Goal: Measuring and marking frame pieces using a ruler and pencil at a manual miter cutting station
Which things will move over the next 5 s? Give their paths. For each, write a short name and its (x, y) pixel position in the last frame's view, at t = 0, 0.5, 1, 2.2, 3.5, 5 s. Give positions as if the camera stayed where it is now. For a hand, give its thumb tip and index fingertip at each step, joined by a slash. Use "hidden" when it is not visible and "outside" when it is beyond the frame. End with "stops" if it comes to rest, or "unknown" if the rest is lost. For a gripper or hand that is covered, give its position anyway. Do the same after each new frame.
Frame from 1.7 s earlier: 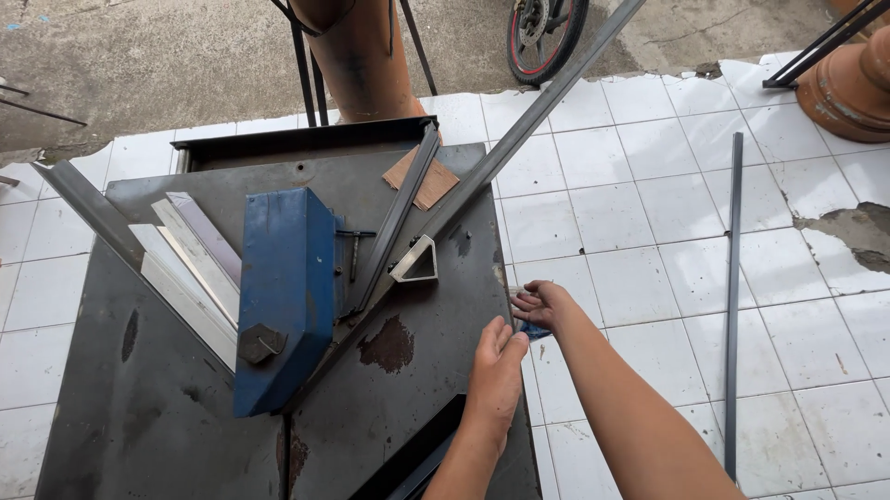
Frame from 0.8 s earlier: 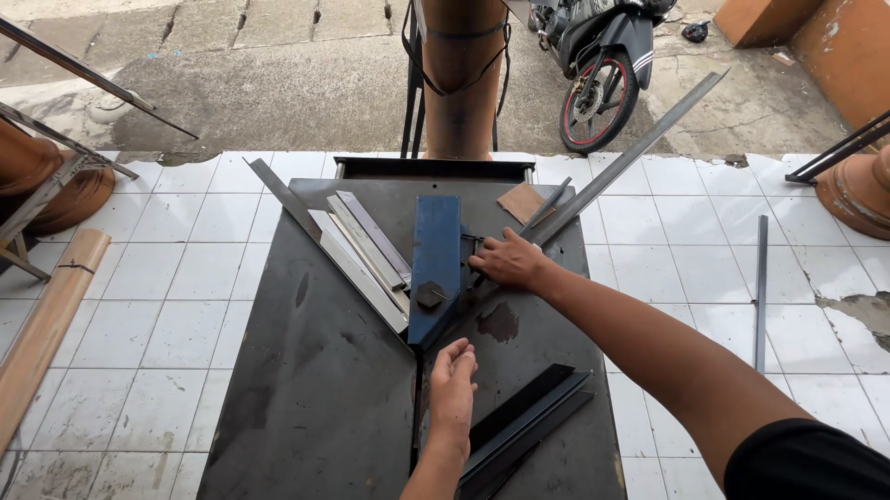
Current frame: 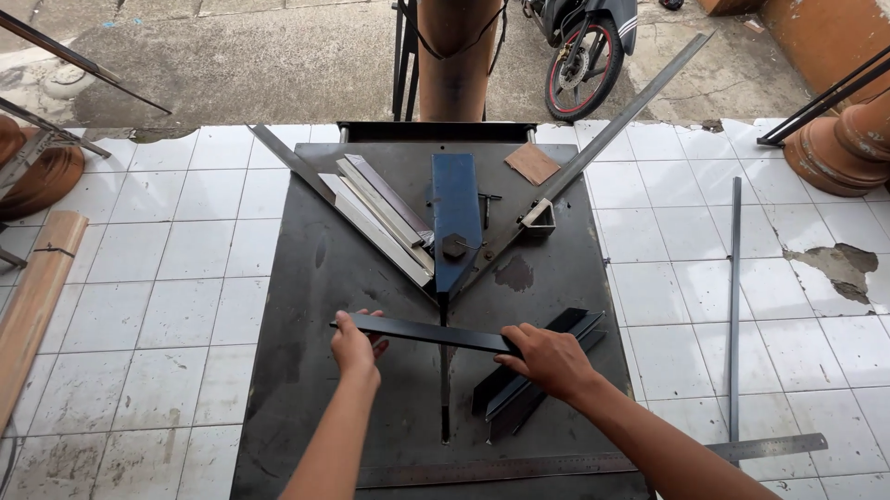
long black frame moulding piece: (426, 333) (386, 302) (388, 272) (384, 266) (373, 315) (470, 303)
left hand: (337, 314)/(367, 313) (431, 334)/(390, 314) (413, 299)/(383, 267) (416, 297)/(383, 265) (396, 338)/(393, 316) (377, 333)/(366, 327)
right hand: (500, 355)/(504, 331) (457, 356)/(457, 320) (492, 325)/(492, 290) (491, 326)/(490, 292) (491, 318)/(489, 310) (499, 292)/(524, 277)

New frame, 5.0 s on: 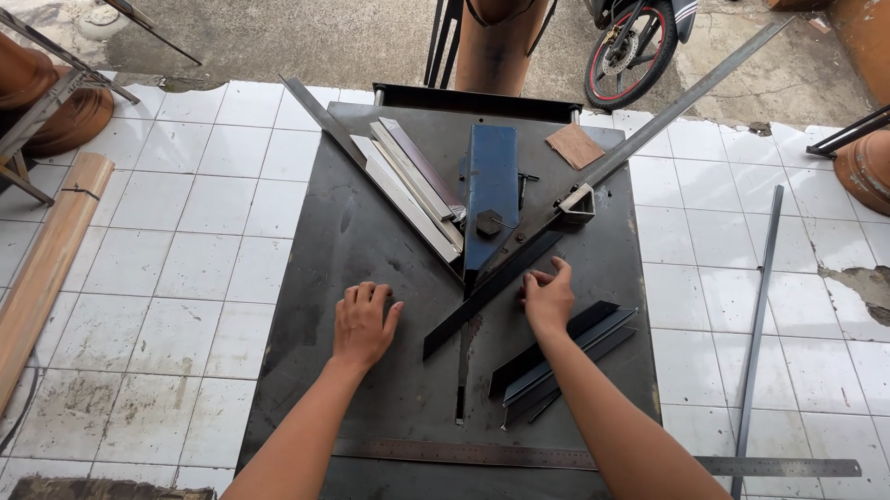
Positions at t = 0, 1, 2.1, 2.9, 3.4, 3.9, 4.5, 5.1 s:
long black frame moulding piece: (495, 283) (504, 267) (502, 249) (510, 280) (580, 352) hidden hidden (548, 303)
small black moulding offcut: hidden hidden hidden hidden (662, 339) (638, 268) hidden hidden
left hand: (399, 304)/(388, 297) (397, 305)/(394, 286) (403, 280)/(400, 262) (455, 349)/(441, 338) (613, 354)/(608, 325) (631, 272)/(614, 272) (635, 264)/(619, 270) (588, 334)/(541, 301)
right hand: (529, 275)/(556, 262) (492, 287)/(518, 256) (494, 261)/(521, 231) (514, 302)/(531, 283) (659, 341)/(663, 335) (642, 275)/(638, 268) (621, 251)/(620, 243) (641, 318)/(637, 304)

